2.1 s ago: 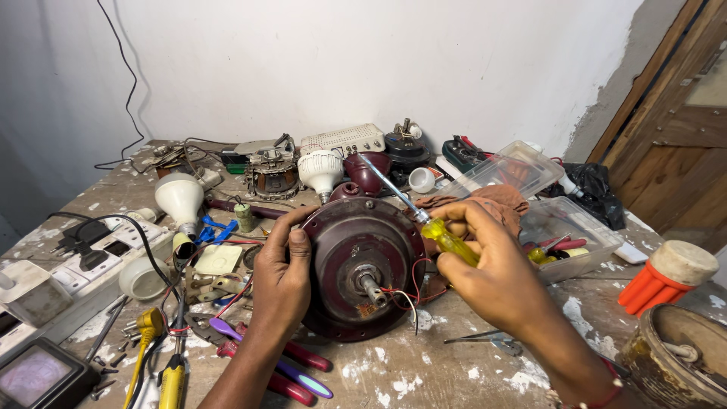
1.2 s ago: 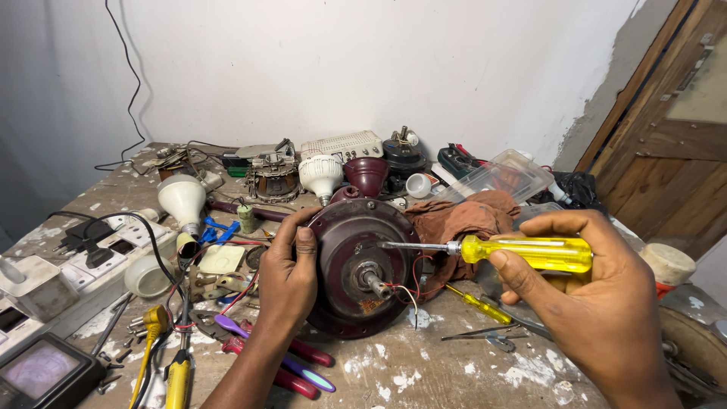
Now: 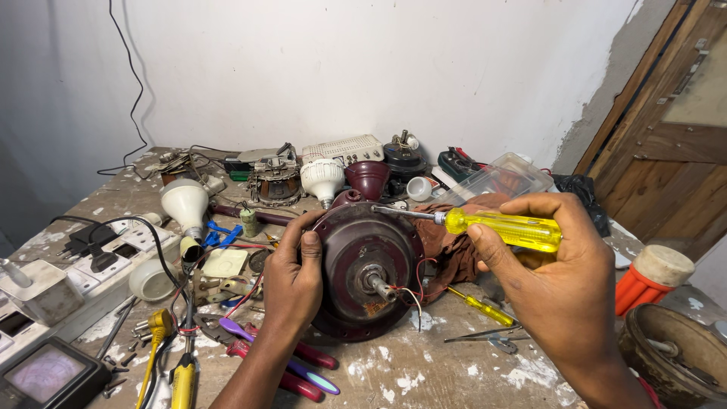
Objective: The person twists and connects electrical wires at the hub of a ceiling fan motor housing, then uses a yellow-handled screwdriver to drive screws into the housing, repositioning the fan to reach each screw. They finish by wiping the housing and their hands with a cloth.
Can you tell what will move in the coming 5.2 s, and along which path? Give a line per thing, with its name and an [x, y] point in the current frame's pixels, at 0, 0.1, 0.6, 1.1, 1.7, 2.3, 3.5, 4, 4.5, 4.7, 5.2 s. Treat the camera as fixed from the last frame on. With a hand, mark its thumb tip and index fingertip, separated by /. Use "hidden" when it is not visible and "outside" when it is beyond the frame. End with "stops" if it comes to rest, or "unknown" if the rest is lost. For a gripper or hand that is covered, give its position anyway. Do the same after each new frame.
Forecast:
large yellow-handled screwdriver: [468, 223] [468, 222] [470, 221] [451, 218] [412, 200] [412, 202] [431, 199] stops
maroon ceiling fan motor housing: [367, 270] [367, 270] [367, 271] [363, 270] [351, 270] [354, 272] [364, 270] stops
left hand: [315, 229]/[323, 215] [314, 229]/[322, 214] [316, 229]/[322, 215] [313, 229]/[320, 215] [294, 229]/[304, 214] [299, 230]/[307, 214] [309, 229]/[316, 211] stops
right hand: [481, 231]/[501, 209] [479, 231]/[501, 210] [483, 227]/[505, 205] [458, 228]/[484, 201] [409, 214]/[430, 182] [412, 222]/[423, 191] [443, 210]/[452, 173] [448, 218]/[447, 173] [443, 208]/[452, 167] [445, 214]/[451, 170] [441, 205]/[459, 163]

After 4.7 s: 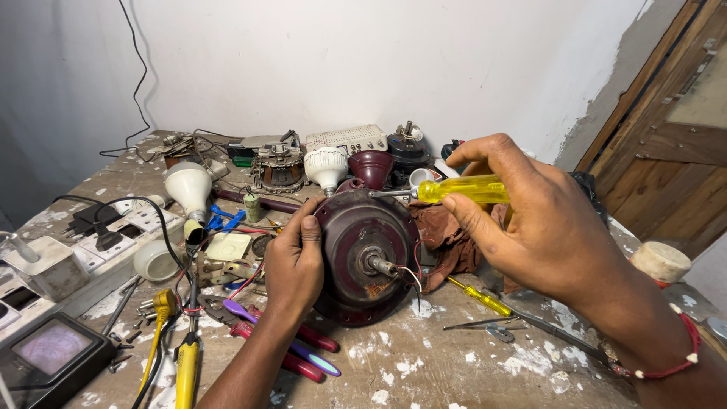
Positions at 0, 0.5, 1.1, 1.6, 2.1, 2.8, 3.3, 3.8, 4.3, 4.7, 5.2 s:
large yellow-handled screwdriver: [437, 192] [438, 190] [437, 194] [439, 193] [440, 197] [437, 198] [425, 194] [424, 190] [428, 184] [432, 173] [419, 155]
maroon ceiling fan motor housing: [366, 258] [366, 258] [367, 257] [366, 258] [366, 258] [365, 258] [351, 257] [346, 258] [355, 258] [366, 256] [362, 259]
left hand: [312, 216]/[320, 198] [313, 215]/[320, 200] [313, 215]/[320, 199] [312, 215]/[319, 199] [312, 216]/[319, 199] [312, 216]/[319, 199] [299, 215]/[307, 199] [295, 215]/[302, 200] [303, 215]/[312, 198] [312, 213]/[319, 199] [306, 216]/[314, 205]
right hand: [450, 203]/[457, 160] [446, 194]/[465, 153] [450, 207]/[456, 158] [444, 206]/[469, 152] [451, 209]/[465, 153] [451, 197]/[467, 158] [430, 206]/[452, 158] [413, 195]/[435, 158] [437, 193]/[449, 144] [445, 172]/[460, 122] [421, 156]/[435, 95]

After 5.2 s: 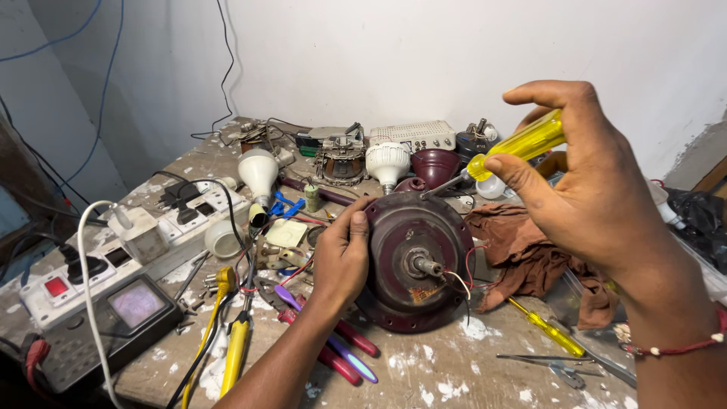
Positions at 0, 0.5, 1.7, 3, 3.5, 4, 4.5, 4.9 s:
large yellow-handled screwdriver: [488, 162] [478, 159] [472, 167] [485, 160] [485, 164] stops
maroon ceiling fan motor housing: [413, 262] [400, 265] stops
left hand: [362, 212]/[371, 201] [349, 215]/[362, 204] [344, 216]/[354, 205] [349, 214]/[361, 205] unknown
right hand: [491, 163]/[515, 96] [466, 157]/[496, 91] [466, 174]/[477, 99] [482, 164]/[501, 100] [490, 168]/[517, 83] [490, 170]/[507, 105] [487, 170]/[495, 115] [484, 171]/[497, 119]

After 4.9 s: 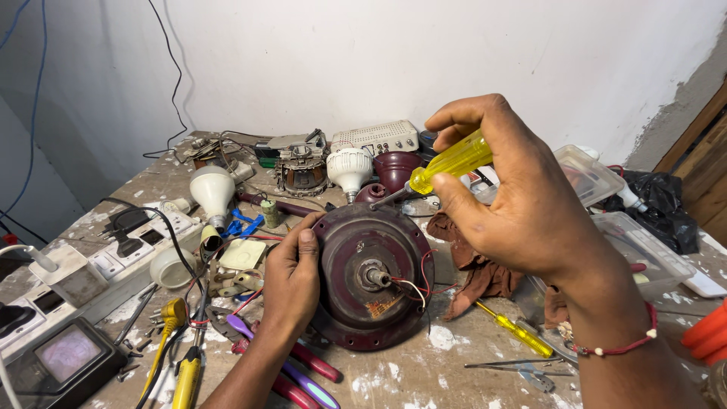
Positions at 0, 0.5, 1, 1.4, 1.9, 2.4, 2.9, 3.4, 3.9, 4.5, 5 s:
right hand: [431, 179]/[437, 124] [427, 173]/[442, 115] [432, 177]/[432, 111] [428, 181]/[417, 121] [432, 178]/[435, 123] [431, 165]/[453, 118] [434, 176]/[443, 121] [423, 183]/[437, 122] [416, 175]/[432, 118] [424, 171]/[417, 133] [437, 175]/[428, 124]

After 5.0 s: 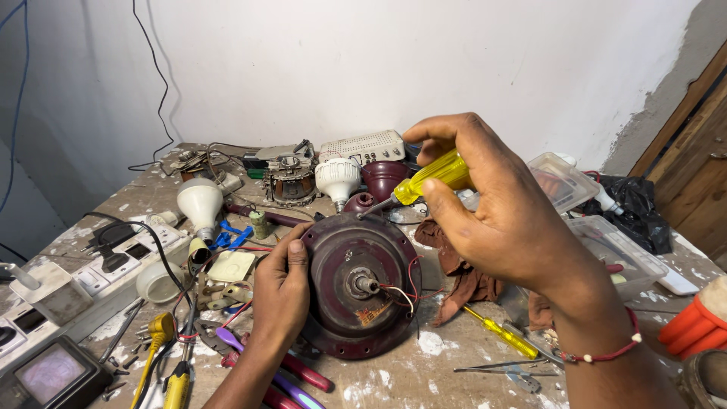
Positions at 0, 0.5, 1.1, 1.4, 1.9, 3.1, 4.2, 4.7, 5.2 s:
right hand: [422, 184]/[411, 136] [417, 180]/[421, 141] [406, 206]/[406, 155] [409, 204]/[415, 145] [413, 206]/[412, 143] [422, 193]/[435, 140] [419, 200]/[426, 156] [417, 195]/[438, 129] [413, 189]/[435, 142]

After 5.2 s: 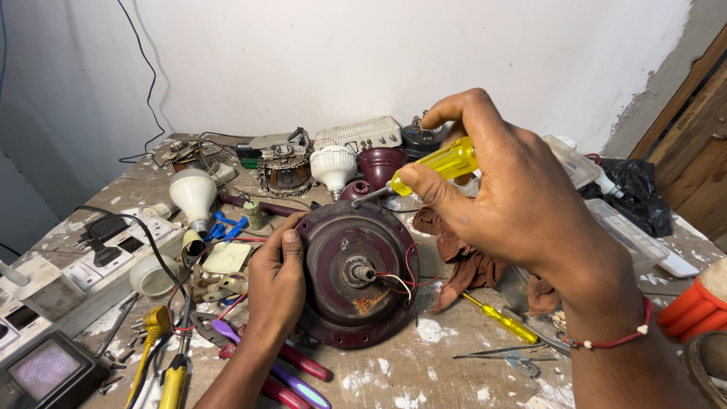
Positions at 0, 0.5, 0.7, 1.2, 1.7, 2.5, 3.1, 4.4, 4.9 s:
right hand: [409, 176]/[432, 126] [420, 189]/[437, 103] [417, 181]/[436, 117] [414, 183]/[429, 121] [408, 184]/[421, 124] [397, 189]/[423, 123] [419, 204]/[414, 137] [417, 182]/[433, 126] [417, 182]/[437, 126]

